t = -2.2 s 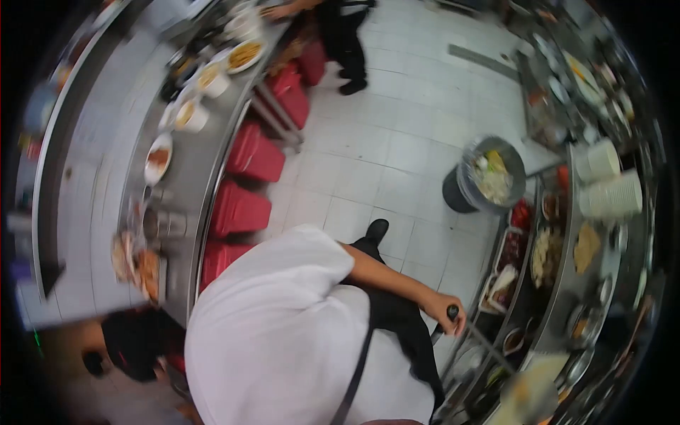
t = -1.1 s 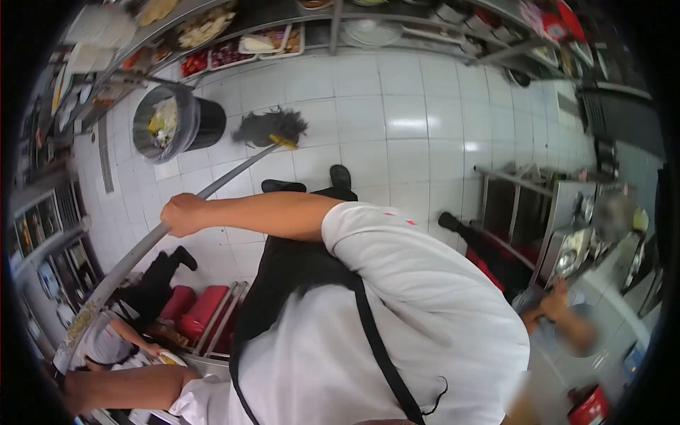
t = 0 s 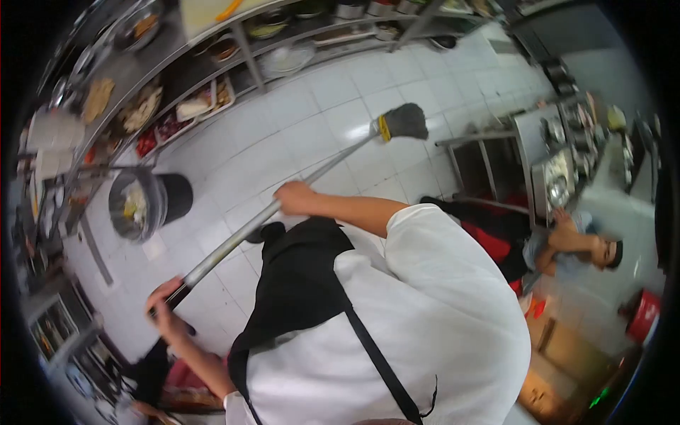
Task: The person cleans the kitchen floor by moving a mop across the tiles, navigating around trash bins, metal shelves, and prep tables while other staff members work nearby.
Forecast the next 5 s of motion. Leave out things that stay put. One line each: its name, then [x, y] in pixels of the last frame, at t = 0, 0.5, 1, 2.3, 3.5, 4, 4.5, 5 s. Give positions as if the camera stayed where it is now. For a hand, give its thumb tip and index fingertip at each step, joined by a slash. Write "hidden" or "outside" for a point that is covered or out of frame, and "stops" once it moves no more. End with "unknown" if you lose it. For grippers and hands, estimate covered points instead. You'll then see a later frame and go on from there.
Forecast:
string mop with long metal handle: [314, 176] [210, 325] [203, 333] [170, 359] [265, 304] [252, 319] [240, 333] [230, 345]
left hand: [160, 306]/[170, 297] outside unknown
right hand: [286, 208]/[284, 203] [234, 366]/[230, 360] [214, 330]/[216, 321] [173, 374]/[173, 370] [288, 267]/[289, 262] unknown

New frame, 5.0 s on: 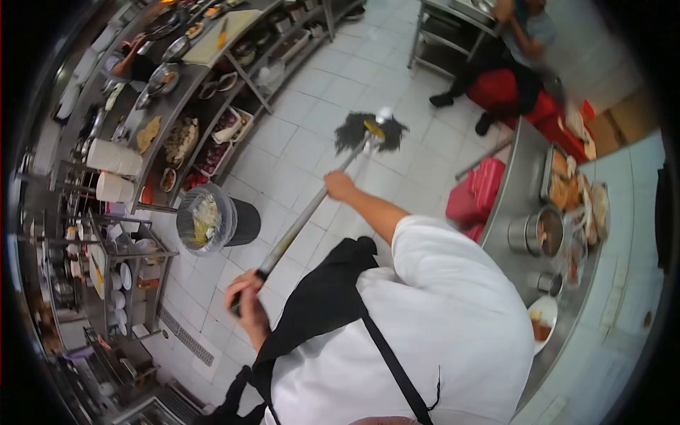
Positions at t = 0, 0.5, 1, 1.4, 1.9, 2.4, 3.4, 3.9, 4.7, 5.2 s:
string mop with long metal handle: [323, 193] [263, 275] [244, 329] [303, 262] [260, 306] [230, 381] [337, 339] [321, 356] [342, 352] [265, 408]
left hand: [249, 289]/[248, 284] [119, 392]/[121, 380] outside [251, 324]/[251, 322] [136, 370]/[140, 361] unknown
right hand: [331, 190]/[329, 184] [252, 289]/[252, 287] [240, 353]/[242, 347] [327, 245]/[327, 234] [238, 312]/[234, 301] [243, 378]/[245, 370] [288, 318]/[293, 314] [280, 353]/[283, 349] [312, 293]/[322, 300] [248, 345]/[257, 353]

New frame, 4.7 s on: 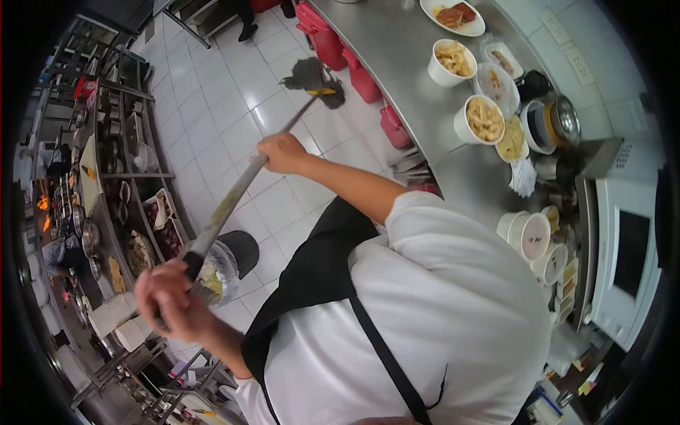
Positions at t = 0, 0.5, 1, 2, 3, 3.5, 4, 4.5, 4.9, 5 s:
string mop with long metal handle: [287, 130] [303, 266] [276, 180] [262, 343] [174, 304] outside outside outside outside outside
left hand: [162, 299]/[145, 268] outside/[117, 423] [244, 292]/[246, 293] outside [347, 344]/[353, 338] [334, 379]/[336, 376] [373, 377]/[370, 374] [377, 386]/[380, 383] outside outside
right hand: [255, 160]/[270, 157] [266, 260]/[284, 260] [283, 163]/[289, 160] [300, 295]/[299, 289] [189, 309]/[196, 302] outside outside outside outside outside

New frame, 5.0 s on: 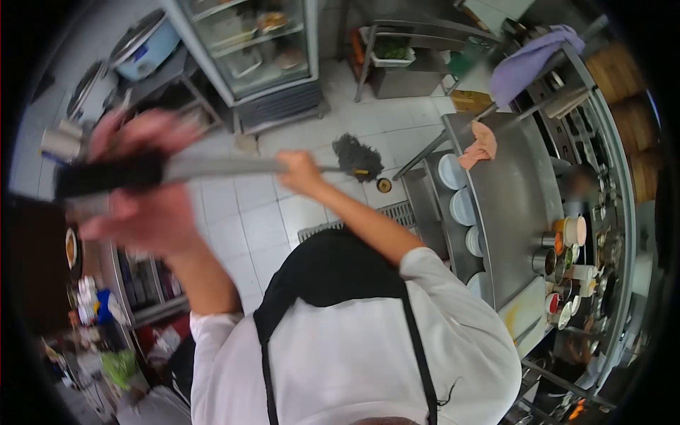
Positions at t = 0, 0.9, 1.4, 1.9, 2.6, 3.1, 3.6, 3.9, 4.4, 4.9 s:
string mop with long metal handle: [271, 166] [383, 64] [364, 15] [352, 10] [417, 45] [366, 6] [402, 46] [387, 36] [331, 4] [415, 61]
left hand: [93, 222]/[122, 123] [313, 32]/[314, 36] outside outside [386, 12]/[388, 11] outside outside outside outside [374, 24]/[379, 24]
right hand: [280, 174]/[276, 162] [377, 89]/[378, 87] [358, 46]/[362, 42] [307, 52]/[310, 52] [414, 70]/[416, 70] [346, 50]/[349, 49] [402, 79]/[405, 78] [388, 68]/[390, 68] [311, 43]/[316, 45] [410, 87]/[412, 87]

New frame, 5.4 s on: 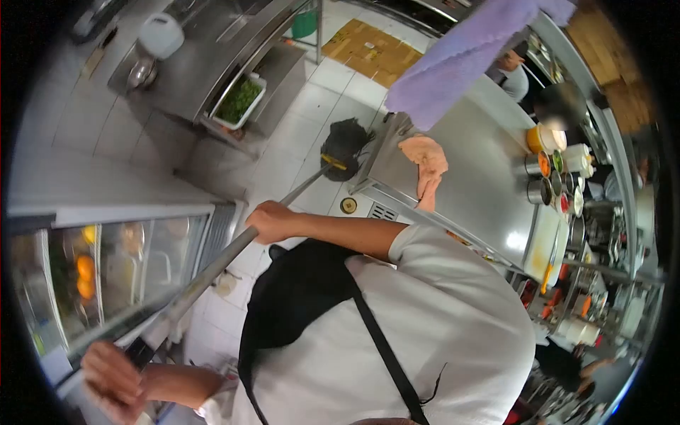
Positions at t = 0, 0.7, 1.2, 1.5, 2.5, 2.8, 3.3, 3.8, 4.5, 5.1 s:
string mop with long metal handle: [250, 234] [289, 226] [228, 346] [231, 394] [245, 355] [239, 308] [208, 248] [242, 318] [286, 357] [264, 378]
left hand: [116, 403]/[122, 402] [221, 348]/[221, 339] outside outside unknown
right hand: [259, 237]/[261, 232] [305, 207]/[301, 201] [248, 311]/[247, 304] [249, 362]/[248, 356] [260, 318]/[262, 313] [252, 284]/[252, 282] [207, 239]/[211, 229] [255, 290]/[263, 280] [298, 318]/[300, 311] [292, 386]/[290, 383]

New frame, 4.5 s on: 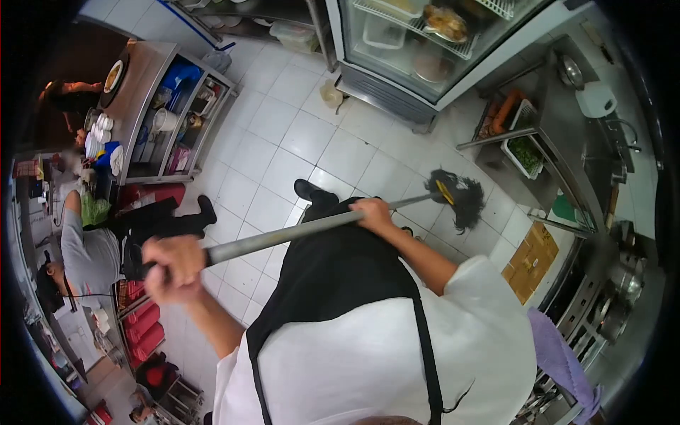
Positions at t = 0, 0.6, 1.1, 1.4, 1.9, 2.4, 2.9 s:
string mop with long metal handle: [348, 217] [297, 173] [366, 189] [393, 210] [222, 187] [245, 204] [375, 256]
left hand: [157, 273]/[167, 265] [75, 329]/[71, 314] [172, 211]/[180, 203] [274, 217]/[285, 207] [79, 271]/[80, 254] [71, 288]/[74, 271] [264, 263]/[272, 258]
right hand: [353, 210]/[361, 212] [260, 196]/[264, 193] [365, 192]/[367, 188] [404, 213]/[406, 211] [259, 184]/[259, 181] [257, 194]/[259, 192] [391, 244]/[398, 241]

